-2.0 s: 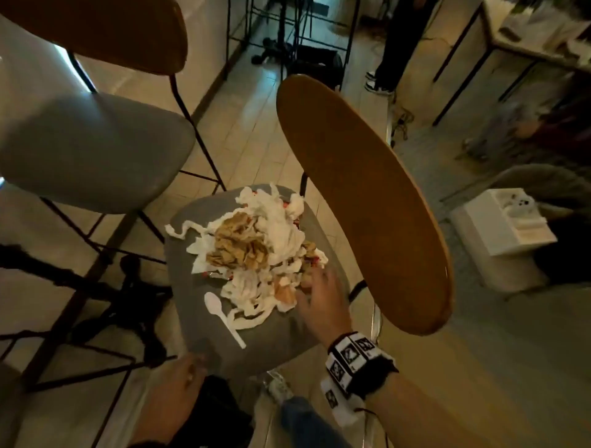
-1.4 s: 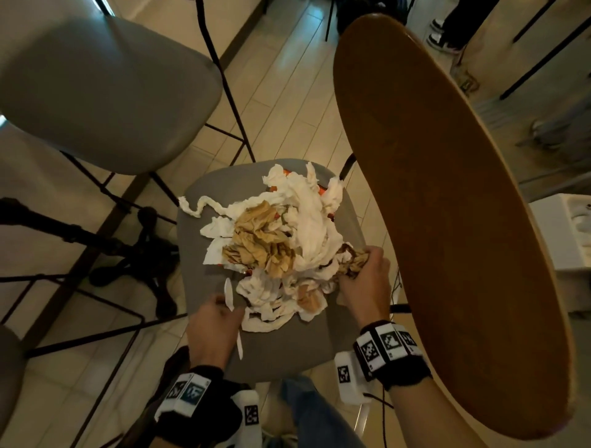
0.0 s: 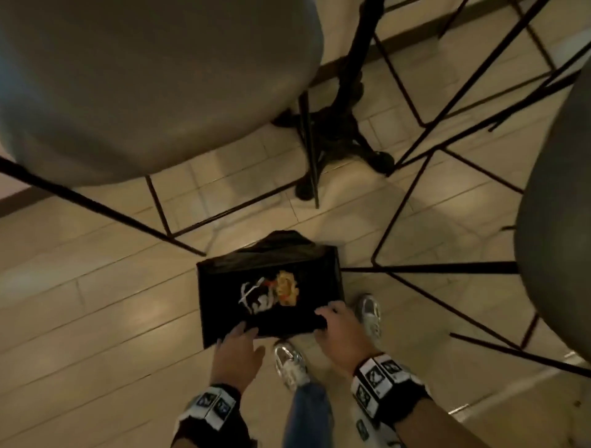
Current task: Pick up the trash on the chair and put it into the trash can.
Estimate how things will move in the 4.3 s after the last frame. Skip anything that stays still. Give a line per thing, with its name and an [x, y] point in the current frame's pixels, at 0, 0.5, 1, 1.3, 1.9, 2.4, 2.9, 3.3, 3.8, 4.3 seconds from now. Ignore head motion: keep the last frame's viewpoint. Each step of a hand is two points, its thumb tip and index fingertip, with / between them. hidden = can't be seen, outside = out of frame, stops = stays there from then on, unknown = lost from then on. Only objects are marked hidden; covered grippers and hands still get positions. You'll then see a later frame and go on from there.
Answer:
crumpled brown paper: outside outside outside outside outside hidden outside [272, 323] [273, 289] [273, 289]
crumpled white tissue wad: outside outside outside outside outside hidden [276, 368] [243, 304] [246, 293] hidden
large white napkin: outside outside outside outside outside hidden [404, 284] [274, 279] [298, 283] hidden
left hand: [263, 346]/[257, 323] outside outside outside outside unknown
right hand: [316, 329]/[315, 308] outside outside unknown

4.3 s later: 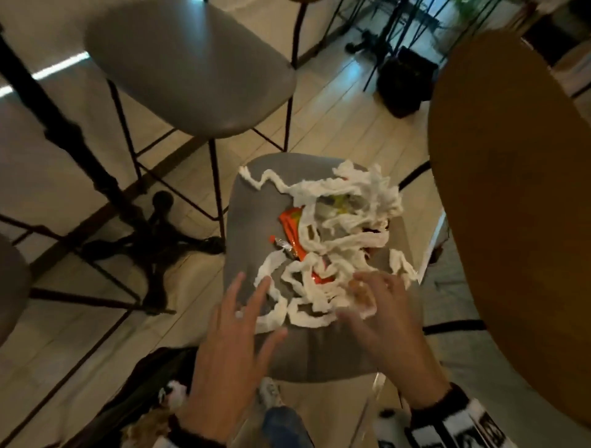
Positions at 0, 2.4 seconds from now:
bunch of tissue strips with red wrapper: [309, 282] outside
left hand: [292, 327]/[275, 272] outside
right hand: [341, 306]/[353, 271] outside

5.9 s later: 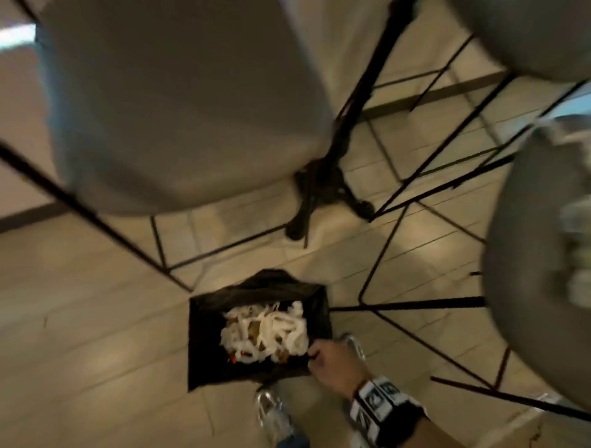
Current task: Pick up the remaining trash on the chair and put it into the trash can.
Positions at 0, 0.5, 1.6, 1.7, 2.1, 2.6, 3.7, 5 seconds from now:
orange and black snack bag: hidden outside outside outside outside [369, 357] [268, 318] [268, 318]
tissue wad with clear plastic wrapper: hidden [576, 236] outside outside outside [264, 441] [240, 328] hidden

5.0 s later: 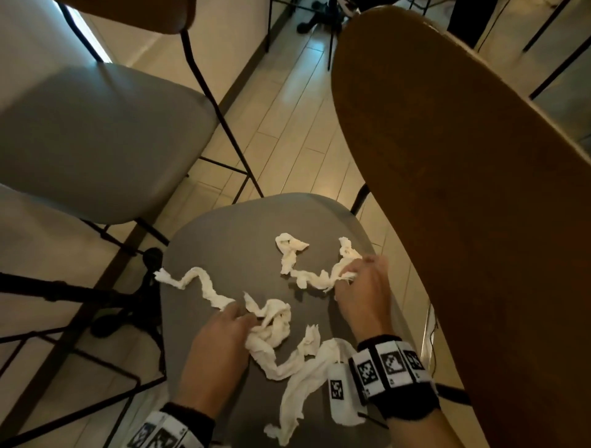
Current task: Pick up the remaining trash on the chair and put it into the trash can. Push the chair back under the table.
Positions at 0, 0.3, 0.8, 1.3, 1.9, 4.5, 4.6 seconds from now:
long twisted white tissue strips: [272, 337] [263, 342] [278, 366] [269, 370] outside outside outside
short twisted white tissue strip: [319, 268] [278, 255] [315, 268] [362, 360] outside hidden hidden
left hand: [247, 348]/[259, 332] [262, 367]/[266, 304] [271, 374]/[272, 365] [271, 403]/[268, 367] outside unknown
right hand: [345, 276]/[345, 264] [292, 261]/[284, 229] [314, 280]/[311, 267] [305, 393]/[303, 377] outside unknown

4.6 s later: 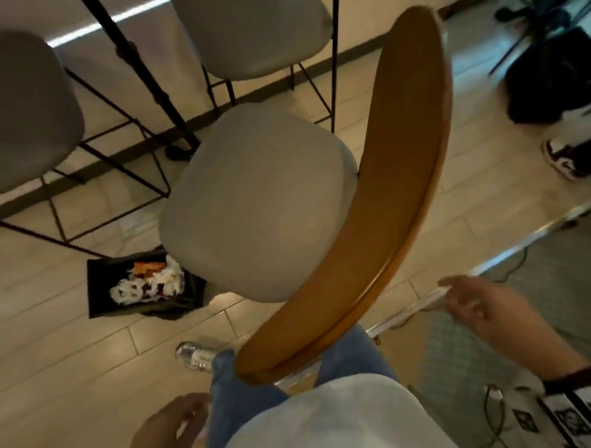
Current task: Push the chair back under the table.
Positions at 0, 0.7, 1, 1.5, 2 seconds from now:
gray chair with wooden backrest: [259, 203] [262, 195] [261, 199] [220, 203] [196, 182]

